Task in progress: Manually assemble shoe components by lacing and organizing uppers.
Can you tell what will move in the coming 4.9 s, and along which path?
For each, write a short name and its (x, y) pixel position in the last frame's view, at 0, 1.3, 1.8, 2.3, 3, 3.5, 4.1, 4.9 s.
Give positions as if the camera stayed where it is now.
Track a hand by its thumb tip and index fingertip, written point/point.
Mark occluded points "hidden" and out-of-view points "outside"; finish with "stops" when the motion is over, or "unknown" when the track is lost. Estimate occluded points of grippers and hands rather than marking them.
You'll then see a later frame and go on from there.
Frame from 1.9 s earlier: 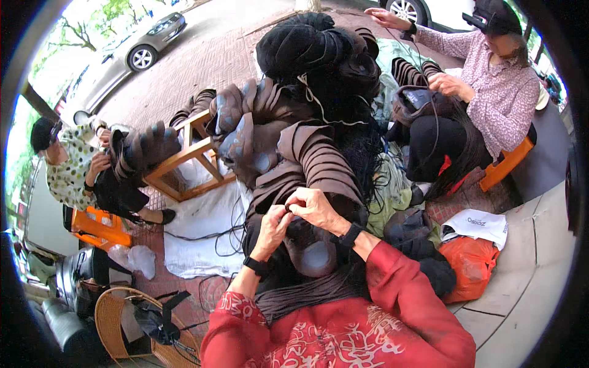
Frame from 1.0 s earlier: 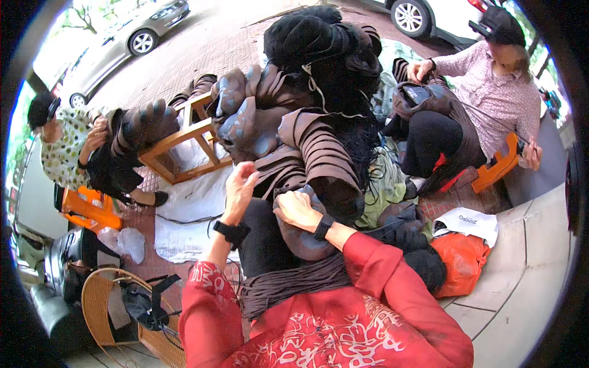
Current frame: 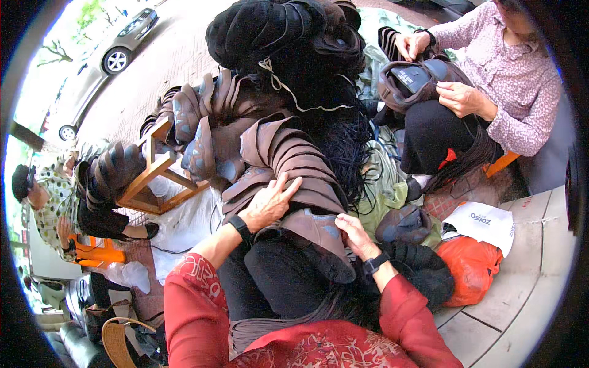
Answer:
single brown shoe upper: (318, 239) (271, 289) (271, 289) (271, 289) (271, 289) hidden hidden hidden
tied bundle of laced brown shoe uppers: (281, 175) (281, 175) (281, 175) (291, 186) (291, 193) (230, 203) (153, 281) (134, 283)
left hand: (284, 201)/(299, 178) (260, 316)/(256, 306) (249, 313)/(250, 295) (304, 234)/(297, 218) (301, 226)/(297, 222) (184, 205)/(192, 214) (110, 291)/(114, 283) (99, 305)/(98, 290)
right hand: (336, 223)/(334, 224) (352, 281)/(347, 259) (370, 354)/(350, 331) (350, 291)/(347, 271) (355, 213)/(348, 200) (362, 193)/(354, 185) (306, 200)/(300, 182) (304, 214)/(306, 211)

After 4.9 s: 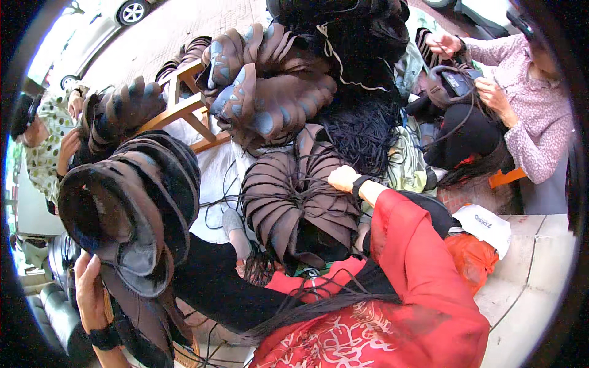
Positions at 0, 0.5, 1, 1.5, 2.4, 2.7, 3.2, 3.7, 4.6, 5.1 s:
tied bundle of laced brown shoe uppers: (136, 235) (146, 261) (131, 259) (111, 225) (140, 266) (145, 261) (151, 233) (152, 258) (160, 275) (142, 274)
bunch of brown shoelaces: (308, 191) (374, 167) (355, 119) (216, 261) (325, 295) stops
single brown shoelace: hidden hidden hidden hidden hidden hidden (299, 163) (258, 116) (363, 288) hidden
left hand: (92, 262)/(92, 241) (101, 257)/(101, 248) (87, 245)/(93, 243) (66, 232)/(77, 228) (94, 267)/(92, 253) (94, 273)/(102, 269) (95, 279)/(114, 265) (107, 281)/(117, 270) (107, 278)/(112, 268) (92, 271)/(103, 269)
right hand: (333, 181)/(335, 179) (408, 163)/(407, 159) (382, 73)/(371, 94) outside/(214, 363) (411, 286)/(408, 264) (289, 189)/(296, 186) (285, 191)/(285, 190) (295, 111)/(307, 112) (358, 272)/(362, 244) (294, 195)/(285, 193)

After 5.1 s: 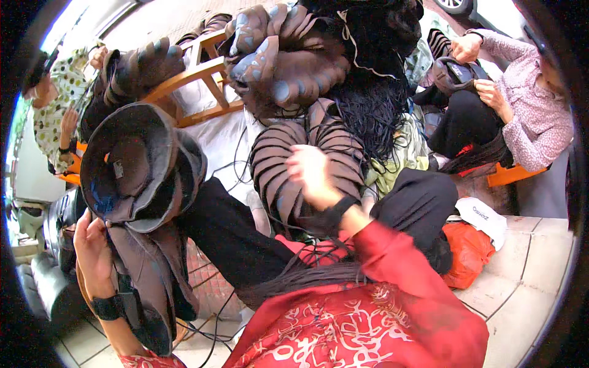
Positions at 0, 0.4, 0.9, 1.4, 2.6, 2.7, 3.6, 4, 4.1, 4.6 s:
tied bundle of laced brown shoe uppers: (143, 216) (100, 203) (128, 202) (135, 210) (146, 197) (142, 201) (141, 169) (146, 148) (144, 157) (206, 144)
tied bundle of nested brown shoe uppers: (306, 167) (306, 167) (306, 167) (306, 167) (306, 167) (306, 167) (307, 165) (369, 135) (385, 143) (430, 129)
single brown shoelace: hidden hidden hidden (298, 175) (405, 207) (390, 205) hidden hidden hidden hidden
left hand: (88, 213)/(101, 211) (43, 230)/(52, 214) (70, 207)/(92, 201) (77, 215)/(94, 214) (93, 212)/(90, 194) (92, 216)/(89, 197) (91, 160)/(106, 160) (95, 143)/(114, 151) (97, 138)/(109, 148) (180, 120)/(176, 133)
right hand: (303, 153)/(294, 152) (256, 329)/(257, 323) (298, 224)/(302, 234) (290, 161)/(301, 152) (455, 238)/(458, 239) (425, 227)/(428, 221) (316, 162)/(321, 160) (389, 112)/(383, 111) (392, 106)/(384, 103) (448, 132)/(434, 125)

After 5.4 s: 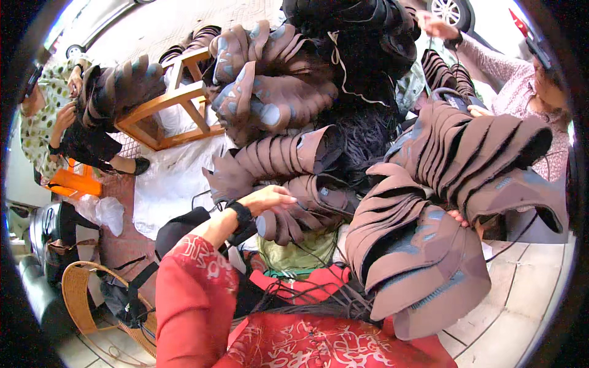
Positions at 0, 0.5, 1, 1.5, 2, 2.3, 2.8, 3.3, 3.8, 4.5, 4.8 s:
tied bundle of laced brown shoe uppers: (281, 182) (283, 180) (298, 191) (282, 200) (276, 201) (275, 198) hidden hidden hidden (288, 255) (288, 255)
tied bundle of nested brown shoe uppers: (442, 207) (425, 204) (431, 207) (417, 196) (407, 191) (388, 187) (274, 180) (266, 178) stops
left hand: (295, 200)/(293, 202) (298, 206)/(286, 189) (320, 211)/(312, 197) (236, 167)/(223, 170) (241, 203)/(209, 198) (237, 185)/(206, 197) (128, 210)/(118, 188) (269, 267)/(271, 238) (269, 281)/(267, 278) (238, 326)/(229, 312) (255, 315)/(249, 298)
right hand: (330, 128)/(313, 127) (456, 229)/(451, 225) (288, 101)/(279, 103) (452, 210)/(441, 213) (439, 205)/(432, 209) (443, 205)/(424, 199) (294, 232)/(297, 214) (335, 181)/(342, 175) (331, 157)/(331, 158) (401, 150)/(405, 145) (328, 202)/(317, 179)

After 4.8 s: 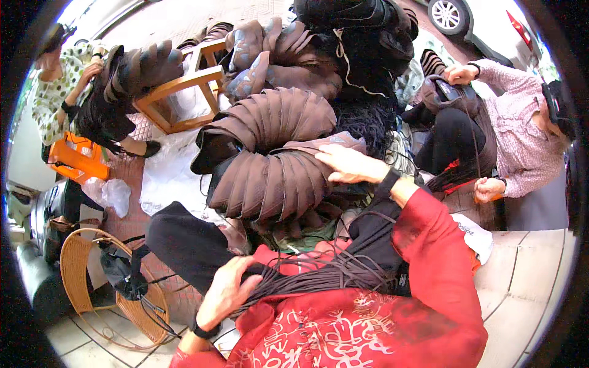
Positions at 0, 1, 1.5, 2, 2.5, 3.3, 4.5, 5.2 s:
tied bundle of nested brown shoe uppers: (274, 154) (270, 155) (265, 156) (270, 163) (268, 157) (288, 167) (289, 168) (295, 168)
left hand: (259, 279)/(254, 262) (242, 199)/(226, 182) (257, 206)/(245, 190) (303, 219)/(295, 204) (250, 177)/(251, 170) (276, 187)/(274, 185) (276, 186)/(279, 187) (267, 193)/(270, 199)
right hand: (329, 175)/(318, 154) (318, 188)/(296, 173) (309, 188)/(284, 175) (308, 199)/(306, 195) (279, 204)/(282, 200) (310, 235)/(312, 230) (291, 197)/(289, 191) (348, 137)/(350, 136)

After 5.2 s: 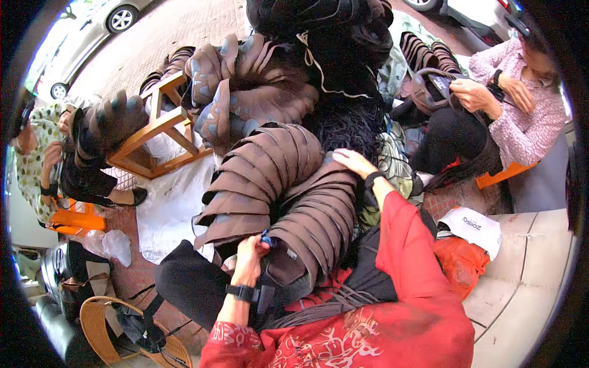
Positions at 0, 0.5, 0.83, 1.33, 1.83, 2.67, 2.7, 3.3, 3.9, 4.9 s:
tied bundle of nested brown shoe uppers: (281, 202) (273, 212) (271, 210) (262, 210) (263, 212) (259, 211) (259, 211) (263, 211) (260, 215) (258, 216)
left hand: (257, 235)/(261, 239) (249, 235)/(254, 236) (252, 236)/(257, 237) (257, 234)/(266, 227) (268, 233)/(270, 224) (253, 233)/(262, 229) (252, 234)/(263, 230) (250, 237)/(267, 227) (263, 236)/(270, 223) (268, 224)/(275, 222)
right hand: (333, 155)/(335, 151) (329, 165)/(339, 169) (274, 277)/(278, 271) (269, 233)/(269, 229) (269, 223)/(273, 226) (274, 236)/(272, 228) (275, 234)/(271, 225) (273, 231)/(275, 228) (270, 239)/(268, 227) (279, 260)/(287, 260)

